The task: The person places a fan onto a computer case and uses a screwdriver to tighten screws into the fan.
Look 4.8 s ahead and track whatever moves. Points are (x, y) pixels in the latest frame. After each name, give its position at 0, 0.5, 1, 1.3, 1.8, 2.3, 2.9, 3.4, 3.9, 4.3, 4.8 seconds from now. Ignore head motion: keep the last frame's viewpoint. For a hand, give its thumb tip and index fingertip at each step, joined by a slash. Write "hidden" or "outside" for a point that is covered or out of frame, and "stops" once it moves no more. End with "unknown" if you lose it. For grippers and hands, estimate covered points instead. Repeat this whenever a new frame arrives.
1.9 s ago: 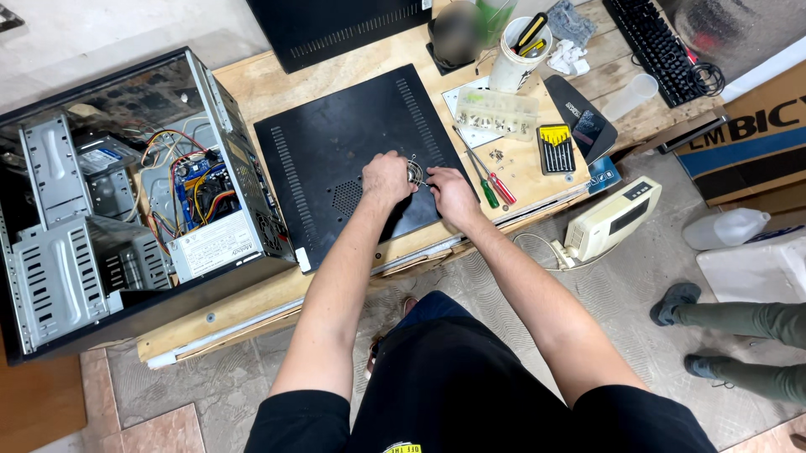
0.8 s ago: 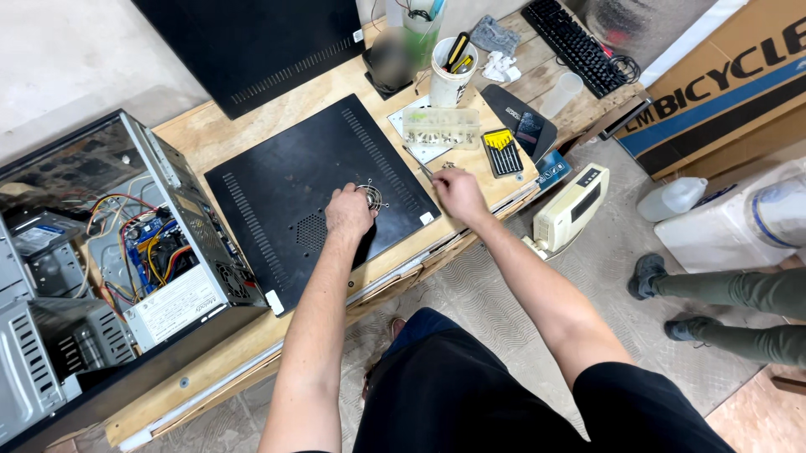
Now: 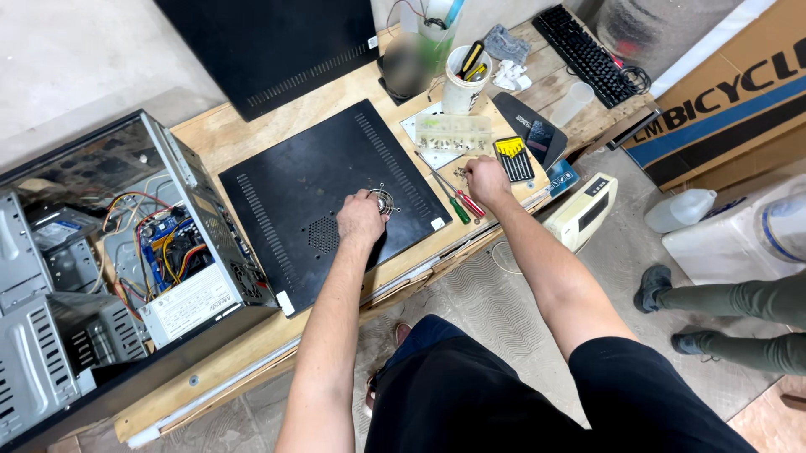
right hand: (464, 176)/(466, 174) (435, 172)/(437, 170) (386, 180)/(384, 178) (382, 183)/(380, 182) (376, 183)/(381, 181) (373, 179)/(376, 185) stops

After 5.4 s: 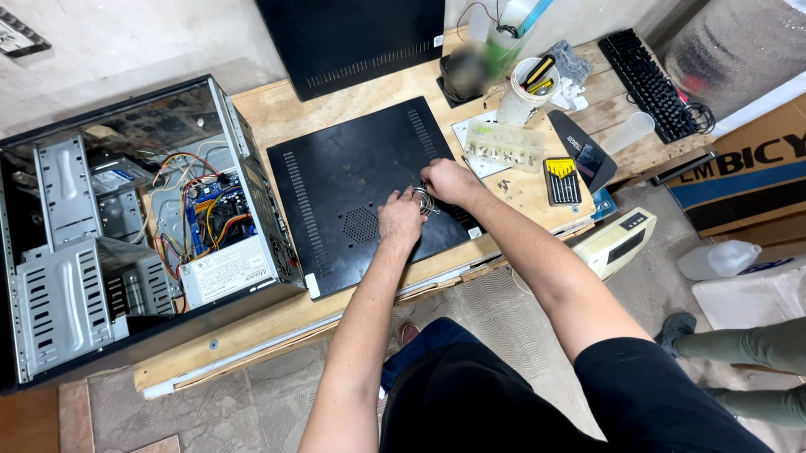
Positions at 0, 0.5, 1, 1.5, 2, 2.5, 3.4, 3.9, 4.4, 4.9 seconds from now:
right hand: (427, 187)/(426, 183) (425, 184)/(423, 181) (419, 189)/(421, 181) (506, 166)/(505, 163) (521, 197)/(517, 194) (512, 192)/(511, 189) (451, 206)/(448, 202) (443, 209)/(443, 210) stops

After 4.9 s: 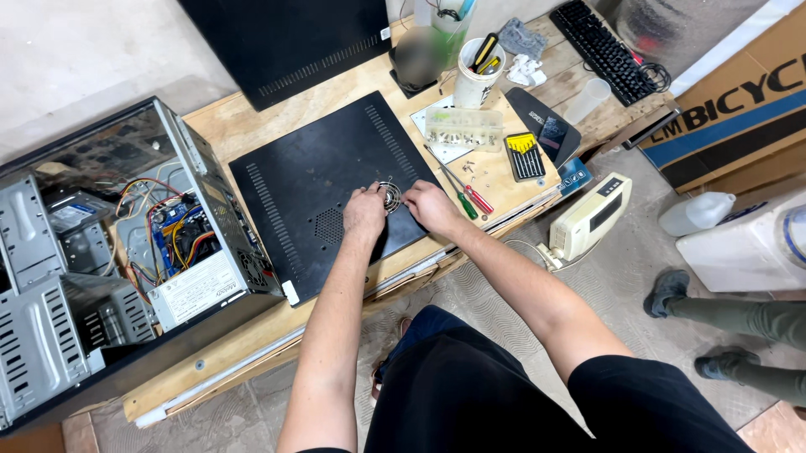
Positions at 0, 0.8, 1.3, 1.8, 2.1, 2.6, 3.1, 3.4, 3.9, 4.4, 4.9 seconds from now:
right hand: (405, 202)/(406, 203) (406, 203)/(405, 200) (404, 204)/(404, 202) (404, 203)/(406, 201) (405, 204)/(409, 203) (406, 209)/(414, 200) (467, 178)/(470, 170) (464, 174)/(469, 169) (468, 171)/(470, 169) (464, 170)/(465, 170) (417, 195)/(409, 188)

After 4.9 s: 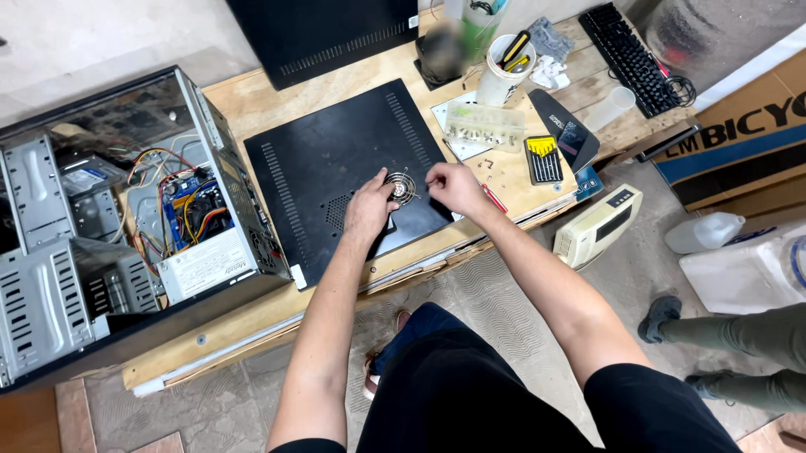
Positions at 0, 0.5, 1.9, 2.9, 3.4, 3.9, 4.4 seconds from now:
left hand: (396, 206)/(393, 187) (379, 207)/(389, 198) (395, 213)/(389, 207) (396, 213)/(395, 206) stops
right hand: (432, 188)/(425, 181) (392, 207)/(388, 206) (450, 182)/(448, 178) (525, 162)/(521, 163) stops

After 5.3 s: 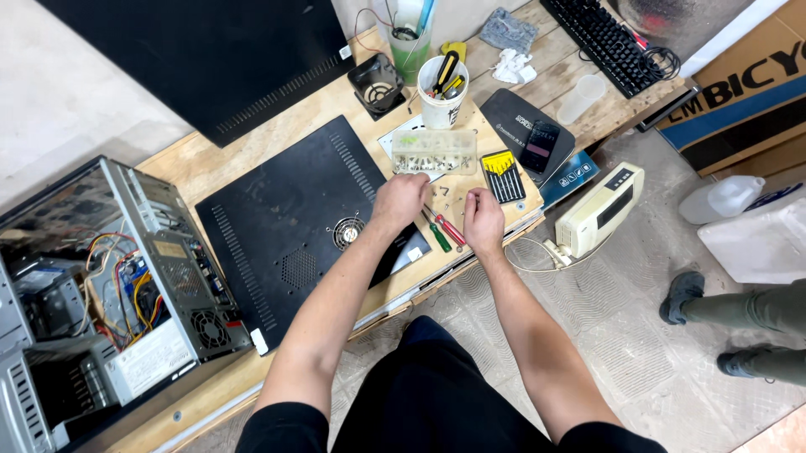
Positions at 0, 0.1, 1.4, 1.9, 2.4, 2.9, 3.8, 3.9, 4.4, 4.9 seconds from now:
red-handled screwdriver: (440, 219) (440, 219) (440, 219) (440, 219) (440, 219) (440, 219) (440, 219) (440, 219) (440, 221) (452, 189)
left hand: (426, 186)/(427, 185) (430, 180)/(434, 178) (442, 178)/(436, 174) (423, 183)/(425, 180) (322, 229)/(325, 224) (328, 226)/(332, 225) (324, 224)/(331, 223) (326, 225)/(332, 223) (329, 222)/(331, 219) (337, 208)/(338, 198)
right hand: (472, 193)/(470, 193) (471, 194)/(471, 193) (467, 195)/(468, 195) (471, 195)/(471, 195) (465, 192)/(467, 192) (464, 192)/(467, 192) (458, 199)/(464, 199) (452, 209)/(459, 208) (448, 239)/(447, 220) (466, 190)/(458, 179)

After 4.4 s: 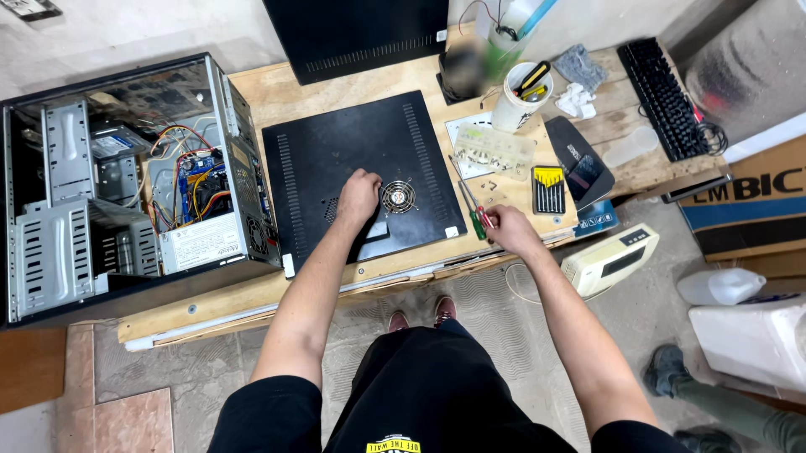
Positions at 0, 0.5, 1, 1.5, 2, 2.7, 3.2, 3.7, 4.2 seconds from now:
red-handled screwdriver: (481, 211) (510, 180) (438, 129) (412, 140) (407, 143) stops
left hand: (378, 183)/(380, 181) (394, 171)/(396, 162) (427, 146)/(431, 137) (418, 153)/(412, 145) (412, 152)/(408, 142) (412, 153)/(407, 144) stops
right hand: (482, 230)/(485, 214) (520, 186)/(516, 175) (444, 129)/(433, 109) (422, 129)/(403, 118) (416, 135)/(396, 126) (415, 136)/(394, 128) (414, 135)/(395, 128) (412, 134)/(391, 132) (401, 145)/(405, 128)

